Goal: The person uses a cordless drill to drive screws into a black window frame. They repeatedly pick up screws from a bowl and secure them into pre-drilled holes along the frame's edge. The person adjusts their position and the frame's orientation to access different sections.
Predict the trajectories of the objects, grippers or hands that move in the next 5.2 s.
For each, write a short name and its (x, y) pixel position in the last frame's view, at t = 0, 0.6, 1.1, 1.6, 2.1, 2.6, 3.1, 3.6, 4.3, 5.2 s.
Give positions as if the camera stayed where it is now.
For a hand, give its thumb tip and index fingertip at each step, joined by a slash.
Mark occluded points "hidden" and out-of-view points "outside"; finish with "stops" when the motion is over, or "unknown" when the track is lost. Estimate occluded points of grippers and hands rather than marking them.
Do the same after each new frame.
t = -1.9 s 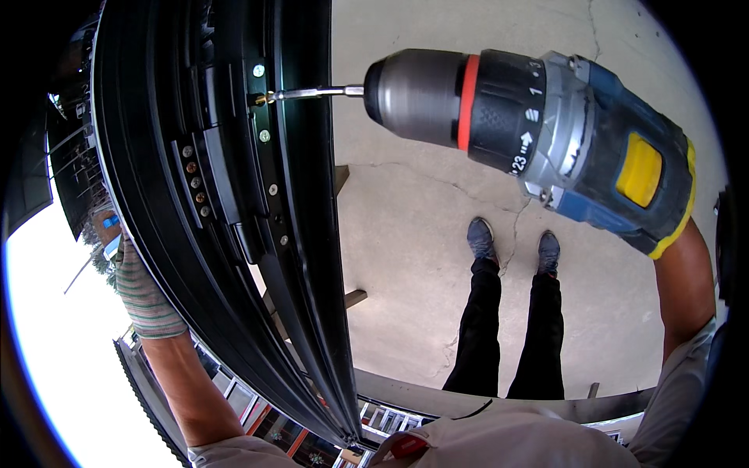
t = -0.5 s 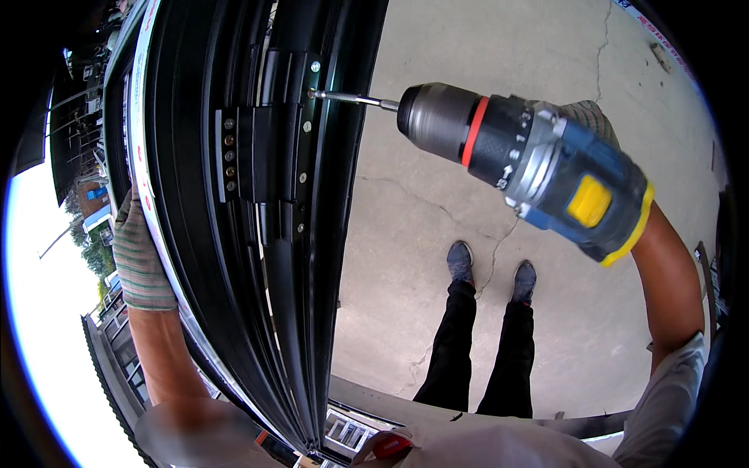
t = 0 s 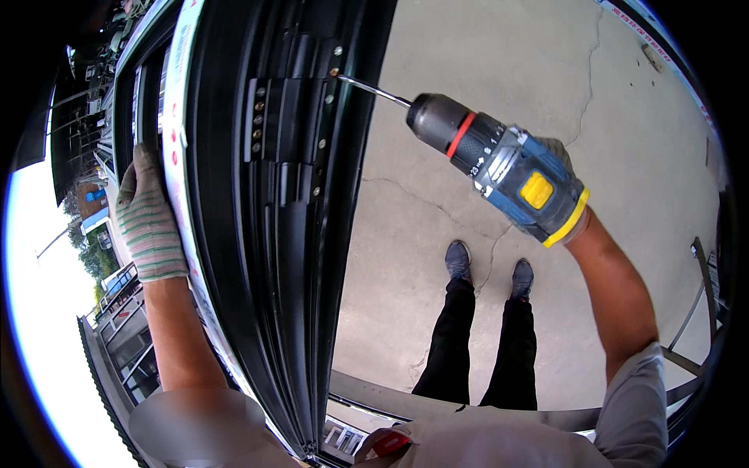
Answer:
blue and yellow cordless drill: (506, 170) (543, 337) (543, 408) (539, 403) (540, 409) (536, 397) (535, 406) (526, 398) (490, 385) (506, 259)
handful of brass screws: hidden hidden (364, 353) (385, 370) (384, 380) (393, 368) (379, 361) (378, 371) hidden hidden
brass screw: hidden hidden hidden hidden hidden hidden (391, 286) (396, 288) (372, 274) (339, 164)
left hand: (140, 148)/(159, 151) (152, 246)/(234, 276) (330, 313)/(406, 327) (373, 348)/(427, 342) (380, 355)/(428, 346) (388, 347)/(436, 330) (373, 325)/(408, 314) (370, 324)/(413, 316) (362, 298)/(399, 278) (152, 298)/(170, 272)
right hand: (486, 203)/(481, 162) (509, 339)/(516, 332) (500, 414)/(513, 387) (501, 409)/(511, 389) (497, 419)/(507, 398) (499, 408)/(509, 386) (495, 414)/(510, 388) (500, 399)/(511, 379) (484, 373)/(495, 358) (479, 291)/(474, 253)

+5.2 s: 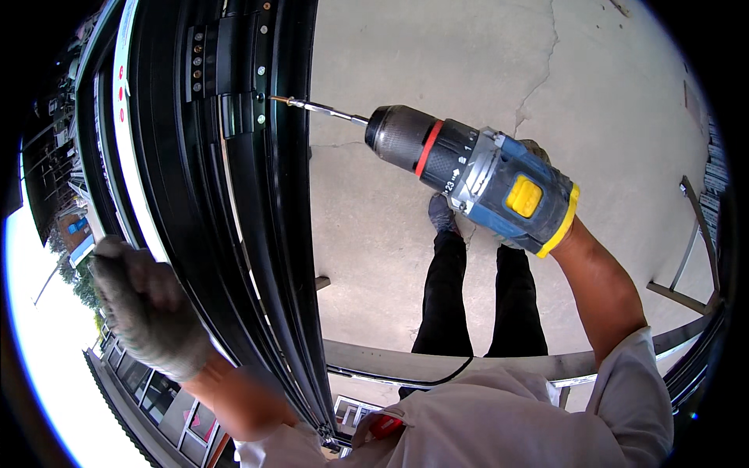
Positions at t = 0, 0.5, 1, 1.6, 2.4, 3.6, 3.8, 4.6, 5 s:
blue and yellow cordless drill: (482, 175) (461, 158) (491, 170) (495, 184) (496, 176) (462, 153) (443, 152) (504, 440) outside
handful of brass screws: hidden hidden hidden hidden hidden hidden hidden (325, 446) outside
brass screw: (280, 99) (264, 106) (257, 122) (266, 132) (264, 128) (267, 120) (265, 115) hidden hidden
brass screw: hidden hidden hidden hidden hidden hidden hidden (319, 439) outside
left hand: (102, 272)/(116, 240) (103, 215)/(117, 202) (118, 225)/(133, 204) (125, 222)/(145, 216) (123, 221)/(143, 214) (123, 196)/(137, 184) (126, 180)/(141, 170) (289, 429)/(320, 434) outside
right hand: (459, 217)/(444, 172) (454, 202)/(433, 143) (512, 160)/(467, 139) (494, 190)/(455, 152) (502, 187)/(465, 146) (471, 183)/(436, 133) (450, 197)/(428, 143) (473, 430)/(479, 434) outside

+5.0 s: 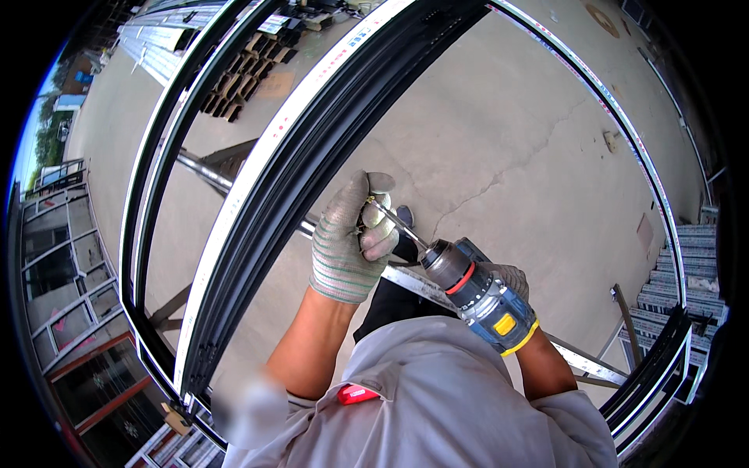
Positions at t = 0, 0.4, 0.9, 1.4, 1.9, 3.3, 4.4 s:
blue and yellow cordless drill: (482, 298) (451, 347) (345, 370) (286, 373) (305, 389) (238, 397) (265, 390)
brass screw: (370, 200) (317, 286) (229, 322) (203, 321) (225, 329) (197, 346) (221, 351)
left hand: (352, 176)/(383, 185) (291, 267)/(330, 269) (212, 306)/(236, 314) (189, 308)/(208, 313) (207, 329)/(229, 328) (184, 365)/(196, 368) (159, 335)/(160, 330)
right hand: (452, 304)/(461, 288) (428, 358)/(427, 343) (331, 373)/(325, 358) (279, 380)/(277, 364) (298, 389)/(298, 377) (235, 398)/(231, 391) (260, 393)/(259, 383)

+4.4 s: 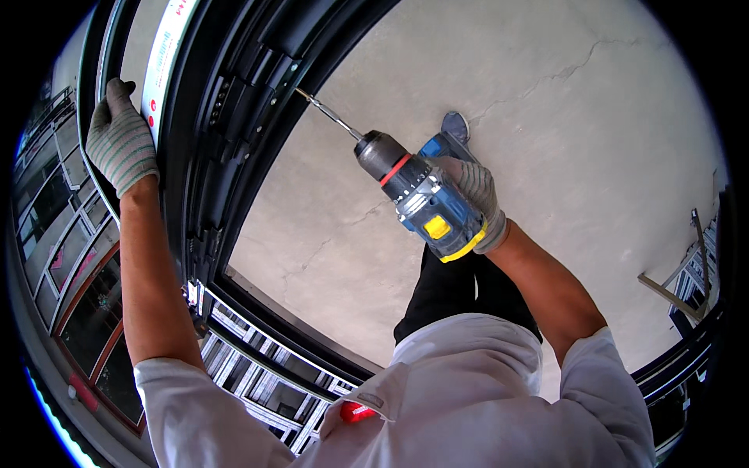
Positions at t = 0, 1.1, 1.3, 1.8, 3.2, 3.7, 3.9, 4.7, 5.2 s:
blue and yellow cordless drill: (428, 199) (429, 213) (424, 216) (423, 231) (426, 215) (396, 190) (394, 184) (436, 266) (440, 268)
brass screw: (302, 92) (287, 89) (284, 93) (276, 101) (282, 96) (275, 84) (283, 79) (335, 133) (340, 135)
left hand: (119, 81)/(128, 85) (111, 79)/(118, 85) (109, 80)/(116, 87) (109, 85)/(109, 95) (112, 80)/(112, 93) (114, 78)/(120, 85) (114, 77)/(125, 84) (120, 69)/(130, 74) (114, 72)/(123, 75)
right hand: (408, 211)/(413, 180) (411, 207)/(422, 177) (412, 204)/(419, 179) (416, 202)/(418, 184) (422, 186)/(422, 171) (411, 175)/(411, 146) (397, 193)/(404, 150) (422, 255)/(430, 225) (425, 255)/(434, 224)

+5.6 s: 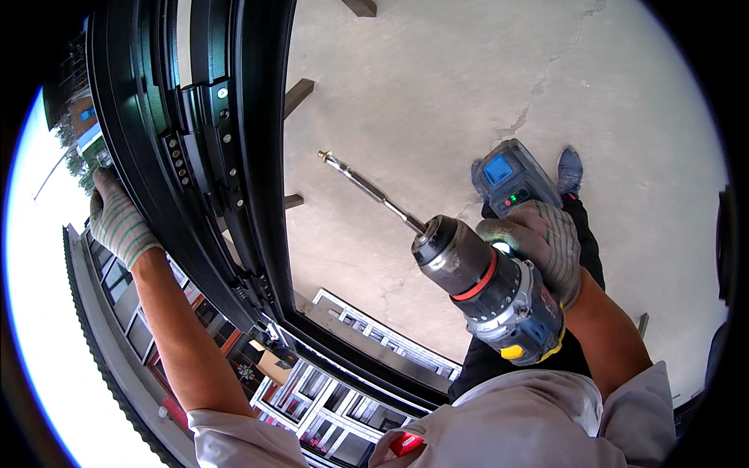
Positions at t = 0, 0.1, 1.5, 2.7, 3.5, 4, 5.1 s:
blue and yellow cordless drill: (501, 292) (502, 292) (486, 274) (474, 294) (471, 298) (470, 293) (476, 289)
brass screw: (322, 154) (315, 160) (294, 152) (322, 166) (314, 183) hidden hidden
left hand: (100, 171)/(113, 172) (97, 171)/(110, 173) (86, 173)/(100, 172) (113, 182)/(135, 168) (269, 180)/(314, 183) (296, 175)/(331, 179) (315, 208)/(325, 188)
right hand: (485, 274)/(485, 231) (483, 271)/(481, 231) (460, 252)/(458, 211) (452, 282)/(449, 243) (449, 295)/(447, 252) (444, 300)/(446, 270) (451, 302)/(455, 264)

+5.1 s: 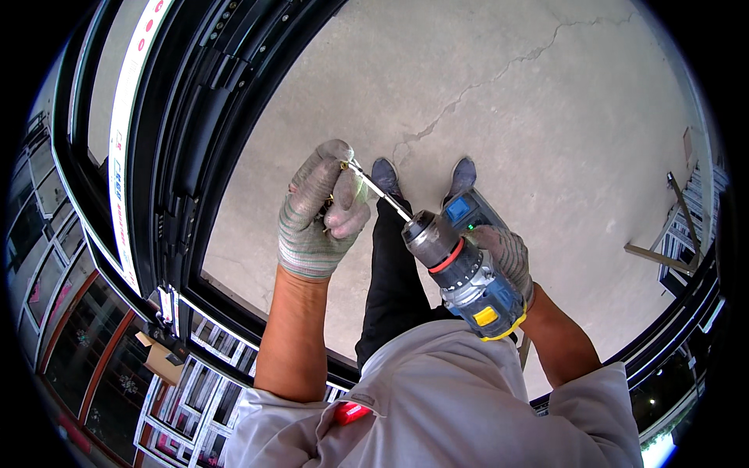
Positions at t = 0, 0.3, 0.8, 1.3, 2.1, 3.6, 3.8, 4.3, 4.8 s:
blue and yellow cordless drill: (468, 275) (468, 274) (479, 262) (445, 242) (380, 187) (386, 208) stops
brass screw: (344, 164) (342, 172) (311, 178) (301, 137) (261, 74) (241, 118) stops
left hand: (324, 166)/(349, 145) (324, 170)/(345, 155) (325, 176)/(338, 176) (297, 131)/(326, 137) (252, 78)/(294, 72) (87, 79)/(98, 79) (92, 91)/(96, 92) (87, 78)/(101, 78) (87, 87)/(95, 90)
right hand: (439, 289)/(449, 252) (440, 293)/(448, 252) (457, 288)/(457, 247) (420, 266)/(421, 227) (362, 200)/(367, 165) (376, 179)/(373, 165) stops

